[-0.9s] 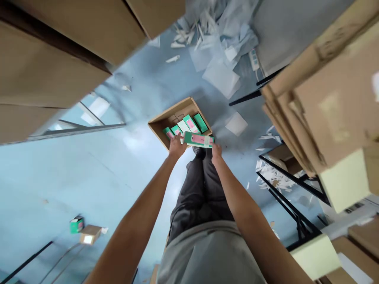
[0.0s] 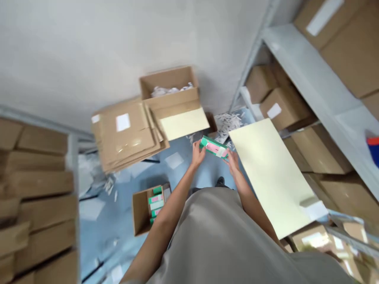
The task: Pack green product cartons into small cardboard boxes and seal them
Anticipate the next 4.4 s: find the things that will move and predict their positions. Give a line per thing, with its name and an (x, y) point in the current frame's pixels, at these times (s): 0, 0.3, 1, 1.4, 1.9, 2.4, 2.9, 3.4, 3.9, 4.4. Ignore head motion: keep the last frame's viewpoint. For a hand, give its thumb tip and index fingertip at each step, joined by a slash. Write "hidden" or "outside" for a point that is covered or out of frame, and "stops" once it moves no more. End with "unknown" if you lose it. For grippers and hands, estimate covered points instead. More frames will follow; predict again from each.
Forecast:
green and pink product carton: (214, 148) (249, 141) (286, 144) (281, 144) (283, 139) (287, 142) (285, 141) (288, 142) (284, 143) (281, 143)
left hand: (205, 147)/(203, 140) (247, 133)/(247, 127) (275, 142)/(269, 145) (270, 149)/(267, 148) (271, 141)/(268, 139) (277, 148)/(272, 140) (277, 149)/(271, 143) (280, 146)/(275, 145) (276, 146)/(270, 143) (272, 149)/(267, 141)
right hand: (220, 149)/(222, 152) (251, 154)/(256, 154) (277, 148)/(270, 152) (274, 149)/(275, 156) (277, 144)/(277, 147) (281, 144)/(286, 148) (286, 145)/(288, 149) (288, 145)/(287, 151) (283, 146)/(286, 152) (279, 143)/(287, 149)

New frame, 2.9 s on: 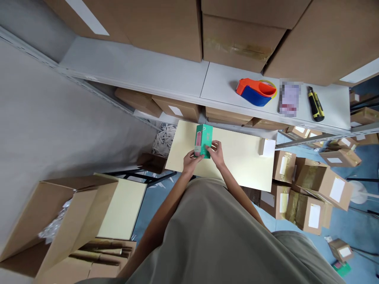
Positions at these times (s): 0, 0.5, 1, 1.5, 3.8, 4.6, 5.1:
green and pink product carton: (204, 140) (205, 142) (205, 145) (203, 145) (201, 151) (190, 153) (182, 136)
left hand: (205, 155)/(199, 150) (201, 156)/(200, 154) (201, 157)/(196, 154) (202, 160)/(194, 154) (195, 158)/(190, 149) (175, 151)/(176, 151) (181, 146)/(179, 149)

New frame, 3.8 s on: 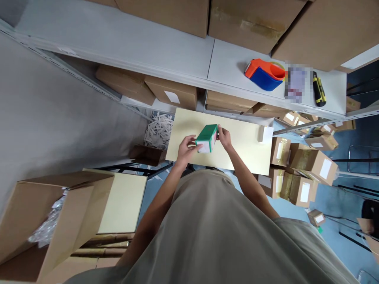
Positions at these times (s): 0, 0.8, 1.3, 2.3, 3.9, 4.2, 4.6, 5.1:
green and pink product carton: (207, 138) (192, 141) (182, 124) stops
small brown cardboard box with white label: hidden hidden hidden outside outside outside (184, 205) (226, 161)
left hand: (203, 145)/(196, 137) (177, 140)/(177, 140) (182, 135)/(180, 138) (167, 183)/(167, 180) unknown

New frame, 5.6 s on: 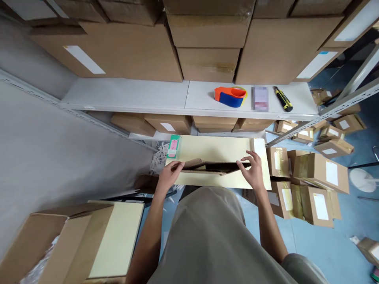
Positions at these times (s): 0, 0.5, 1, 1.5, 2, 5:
small brown cardboard box with white label: (210, 167) (214, 163) (205, 158) (201, 151) (202, 156) (207, 155)
left hand: (183, 163)/(183, 165) (182, 160)/(182, 161) (177, 160)/(180, 158) (173, 159)/(178, 156) (179, 159)/(183, 154) unknown
right hand: (238, 161)/(241, 159) (243, 166)/(241, 171) (225, 153)/(232, 148) (224, 137)/(228, 136) (224, 139)/(226, 142) (234, 140)/(236, 140)

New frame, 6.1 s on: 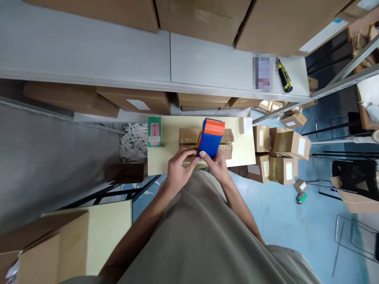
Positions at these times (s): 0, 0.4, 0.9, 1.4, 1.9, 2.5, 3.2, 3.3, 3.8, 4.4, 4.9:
small brown cardboard box with white label: (204, 144) (204, 144) (204, 144) (204, 144) (204, 144) (204, 144) (202, 144) (202, 143) (204, 143) (249, 142) (251, 142)
orange and blue tape dispenser: (211, 138) (202, 157) (200, 167) (200, 164) (194, 161) (219, 153) (210, 143) (211, 143) (213, 144) (244, 145) (258, 142)
left hand: (201, 156)/(199, 154) (189, 160)/(187, 145) (188, 156)/(188, 157) (178, 156)/(186, 151) (178, 148)/(179, 150) (165, 142)/(164, 144) (179, 141)/(176, 139) (180, 142)/(174, 137) (207, 157)/(195, 128) (227, 161)/(217, 127) (231, 156)/(239, 127)
right hand: (201, 151)/(201, 150) (196, 171)/(198, 162) (201, 183)/(204, 172) (205, 178)/(204, 166) (193, 173)/(199, 161) (216, 160)/(230, 158) (206, 149)/(221, 148) (206, 149)/(222, 148) (210, 151)/(225, 149) (241, 152)/(251, 149) (255, 147)/(262, 148)

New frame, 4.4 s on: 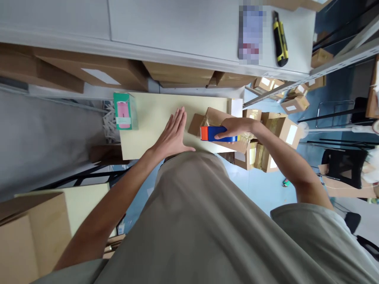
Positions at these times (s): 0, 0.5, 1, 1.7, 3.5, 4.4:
small brown cardboard box with white label: (225, 131) (229, 131) (191, 136) (178, 137) (176, 139) (183, 122)
orange and blue tape dispenser: (218, 134) (237, 131) (213, 134) (221, 134) (189, 14) (189, 14)
left hand: (199, 151)/(188, 110) (209, 144)/(220, 112) (172, 151)/(176, 122) (159, 155)/(161, 126) (154, 137)/(144, 134) (161, 143)/(159, 136)
right hand: (211, 143)/(226, 139) (231, 137)/(241, 138) (210, 143)/(221, 141) (218, 141)/(227, 140) (190, 137)/(195, 131) (210, 140)/(204, 136)

